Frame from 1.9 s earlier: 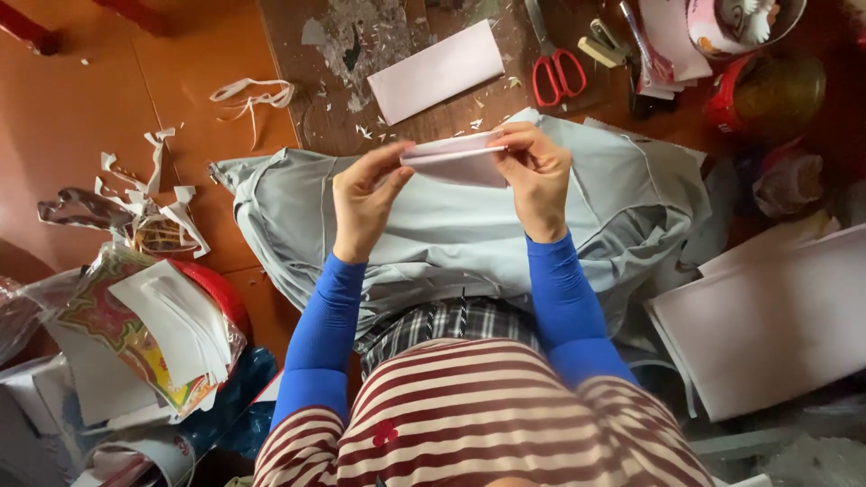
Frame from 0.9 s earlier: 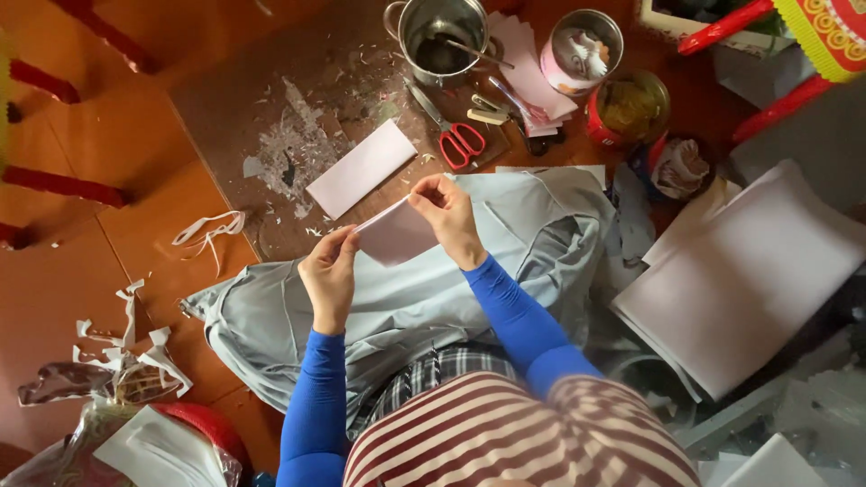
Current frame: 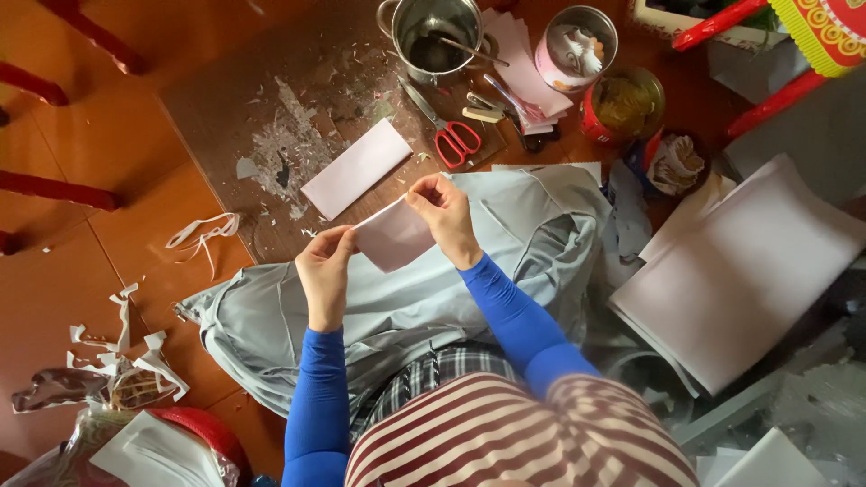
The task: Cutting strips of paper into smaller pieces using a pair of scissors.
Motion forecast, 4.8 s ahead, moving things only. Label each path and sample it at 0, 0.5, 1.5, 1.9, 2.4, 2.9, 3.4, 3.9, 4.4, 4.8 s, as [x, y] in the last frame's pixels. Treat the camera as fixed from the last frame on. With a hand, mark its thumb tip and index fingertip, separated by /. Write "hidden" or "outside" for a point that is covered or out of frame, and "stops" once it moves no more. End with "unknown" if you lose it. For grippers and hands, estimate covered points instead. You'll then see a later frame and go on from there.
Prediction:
folded pale pink paper strip: [394, 234] [391, 231] [385, 231] [384, 232] [397, 214] [394, 209] [367, 184] [331, 188] [331, 189] [316, 192]
left hand: [349, 232]/[352, 227] [348, 232]/[349, 228] [355, 231]/[359, 230] [355, 227]/[361, 235] [375, 237]/[382, 232] [364, 229]/[373, 230] [345, 219]/[362, 216] [327, 213]/[335, 216] [329, 213]/[334, 213] [318, 218]/[322, 221]
right hand: [409, 195]/[413, 195] [405, 194]/[410, 195] [406, 190]/[411, 194] [409, 191]/[415, 190] [431, 179]/[433, 180] [430, 180]/[432, 182] [401, 188]/[398, 172] [388, 193]/[385, 178] [390, 190]/[386, 173] [418, 174]/[418, 169]

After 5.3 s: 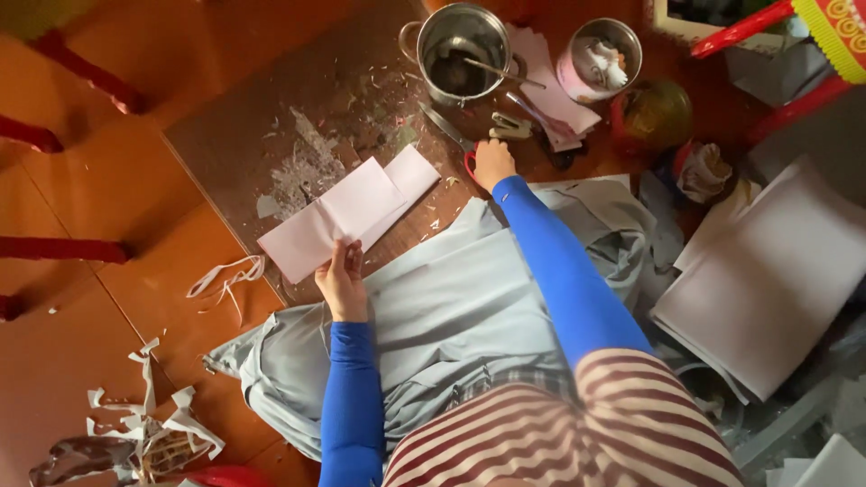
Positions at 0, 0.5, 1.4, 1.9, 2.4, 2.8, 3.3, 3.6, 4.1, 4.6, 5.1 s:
red-handled scissors: [464, 146] [442, 167] [401, 280] [355, 270] [352, 269] [358, 260] [362, 259] [367, 259] [370, 249] [372, 243] [384, 242]
folded pale pink paper strip: [330, 219] [330, 220] [293, 209] [306, 212] [311, 213] [326, 214] [332, 215] [335, 215] [349, 218] [350, 216] [356, 228]
left hand: [337, 242]/[339, 240] [338, 242]/[338, 239] [307, 240]/[316, 237] [319, 239]/[324, 235] [323, 238]/[330, 237] [334, 239]/[340, 241] [343, 238]/[345, 239] [344, 238]/[345, 239] [357, 239]/[356, 243] [358, 236]/[358, 239] [369, 240]/[370, 239]
right hand: [481, 157]/[484, 149] [454, 178]/[458, 147] [404, 289]/[405, 289] [361, 279]/[365, 281] [357, 278]/[362, 279] [358, 272]/[366, 272] [359, 271]/[371, 272] [366, 271]/[378, 274] [369, 261]/[368, 262] [372, 256]/[375, 258] [383, 256]/[381, 247]

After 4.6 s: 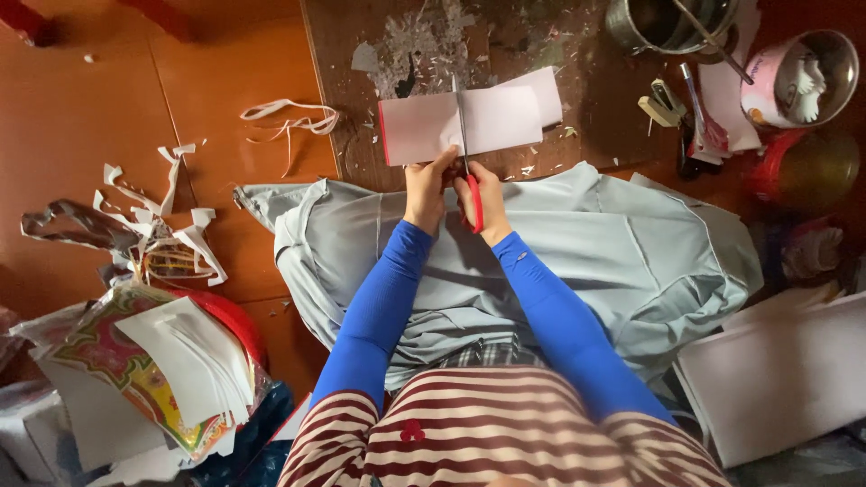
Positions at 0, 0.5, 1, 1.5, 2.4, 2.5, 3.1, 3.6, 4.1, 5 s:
red-handled scissors: [467, 165] [467, 167] [469, 169] [550, 146] [590, 108] stops
folded pale pink paper strip: [455, 123] [450, 138] [454, 141] [434, 137] [500, 122] [506, 135] [509, 147] [503, 150] [485, 155] [487, 143]
left hand: [452, 148]/[450, 152] [456, 157]/[457, 156] [458, 160]/[455, 153] [464, 158]/[459, 151] [488, 180]/[486, 145] [471, 157]/[469, 144] [474, 154]/[477, 149] [480, 154]/[483, 146] [472, 152]/[469, 143] [473, 148]/[452, 113]
right hand: [456, 177]/[457, 180] [457, 179]/[459, 169] [461, 179]/[461, 176] [541, 141]/[560, 129] [495, 156]/[501, 137] [516, 161]/[515, 138] [534, 156]/[531, 152] [522, 157]/[526, 142] [503, 154]/[507, 140] [514, 155]/[511, 143]

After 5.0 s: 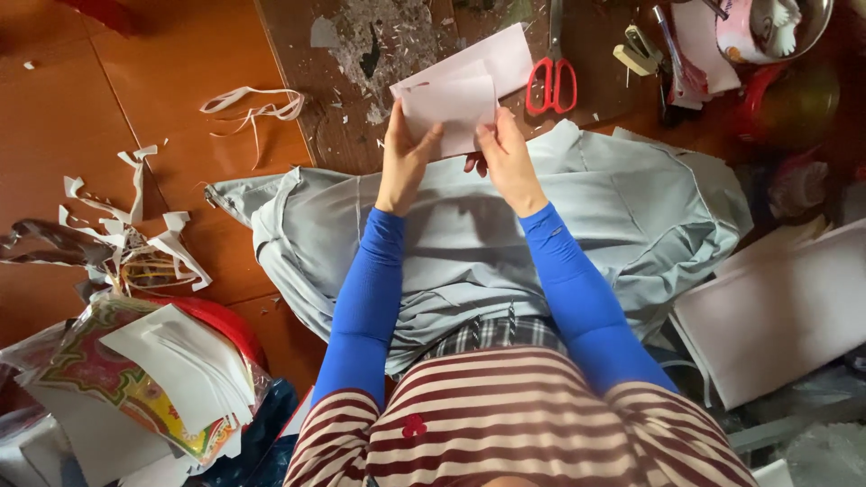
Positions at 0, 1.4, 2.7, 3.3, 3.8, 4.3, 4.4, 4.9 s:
red-handled scissors: [553, 61] [553, 61] [553, 61] [553, 61] [547, 66] [505, 176] [496, 178] [485, 172]
folded pale pink paper strip: [449, 115] [479, 140] [493, 146] [441, 114] [409, 113] [402, 111] [404, 111] [403, 118]
left hand: [436, 123]/[409, 88] [457, 148]/[463, 150] [436, 129]/[444, 127] [438, 133]/[439, 125] [414, 130]/[420, 128] [417, 128]/[419, 121] [420, 127]/[424, 123] [422, 132]/[425, 124]
right hand: [479, 125]/[475, 112] [486, 110]/[490, 113] [504, 107]/[503, 113] [468, 118]/[476, 113] [540, 104]/[563, 54] [502, 195]/[496, 188] [487, 203]/[488, 185] [475, 193]/[482, 182]

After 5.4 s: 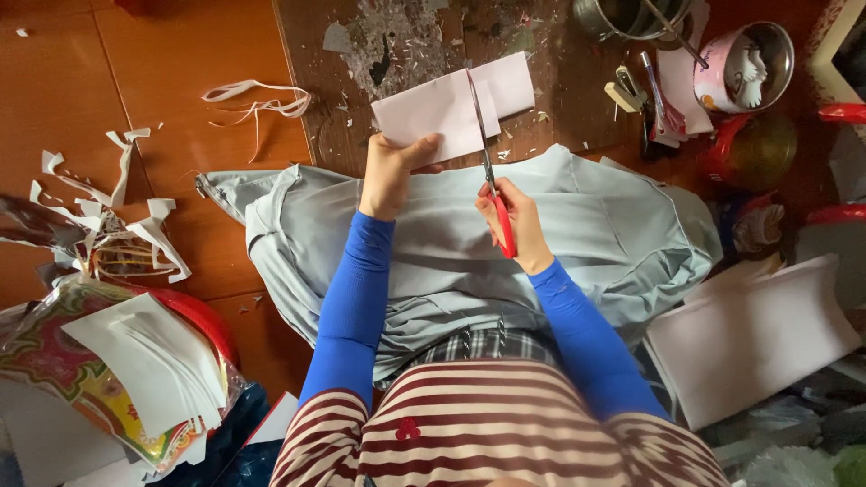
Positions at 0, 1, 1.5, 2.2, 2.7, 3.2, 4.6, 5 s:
red-handled scissors: [491, 183] [514, 175] [571, 149] [639, 153] [652, 154] [638, 158] [762, 247] [762, 247]
folded pale pink paper strip: [428, 119] [434, 122] [344, 86] [353, 97] stops
folded pale pink paper strip: [501, 87] [501, 87] [501, 87] [501, 87] [501, 87] [490, 92] [574, 117] [571, 129]
small pale pink paper piece: [490, 114] [490, 114] [490, 114] outside [333, 44] stops
left hand: [434, 136]/[438, 133] [440, 143]/[444, 138] [371, 105]/[380, 99] outside/[423, 11] [312, 53]/[283, 40] [435, 93]/[422, 69] [480, 132]/[490, 127] [484, 144]/[491, 129]
right hand: [476, 199]/[480, 200] [490, 175]/[493, 171] [546, 143]/[532, 150] [526, 140]/[517, 164] [522, 140]/[513, 153] [516, 149]/[521, 134] [549, 141]/[537, 153] [533, 154]/[532, 161]

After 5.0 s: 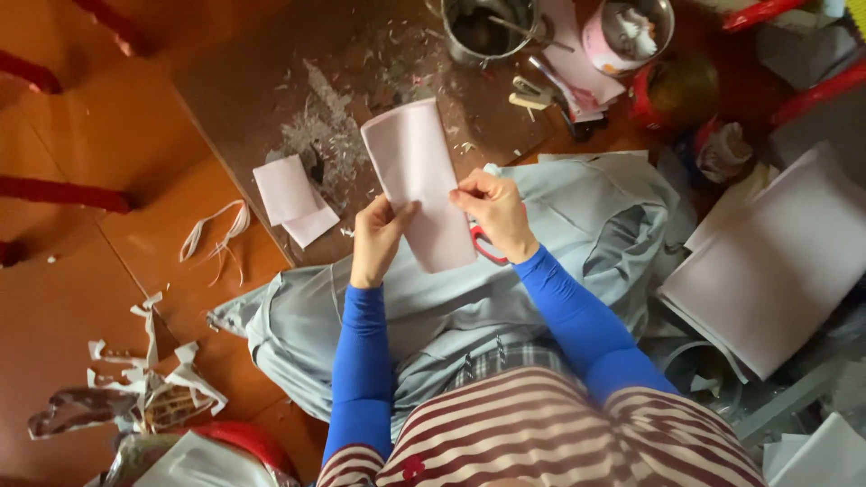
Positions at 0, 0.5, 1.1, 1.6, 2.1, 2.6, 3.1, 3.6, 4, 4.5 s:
folded pale pink paper strip: [421, 184] [430, 217] [436, 254] [448, 262] [419, 216] [435, 198] [430, 199] [427, 215] [427, 204] [436, 218]
left hand: [413, 206]/[415, 192] [405, 216]/[412, 207] [398, 233]/[409, 228] [402, 225]/[420, 212] [394, 213]/[402, 207] [418, 206]/[413, 184] [424, 210]/[420, 207] [425, 208]/[422, 210] [411, 200]/[410, 199] [419, 204]/[418, 203]
right hand: [454, 195]/[457, 200] [450, 210]/[437, 207] [463, 225]/[445, 222] [467, 236]/[449, 244] [455, 221]/[449, 204] [462, 184]/[461, 188] [442, 196]/[453, 184] [444, 195]/[448, 189] [442, 202]/[450, 189] [440, 199]/[459, 195]

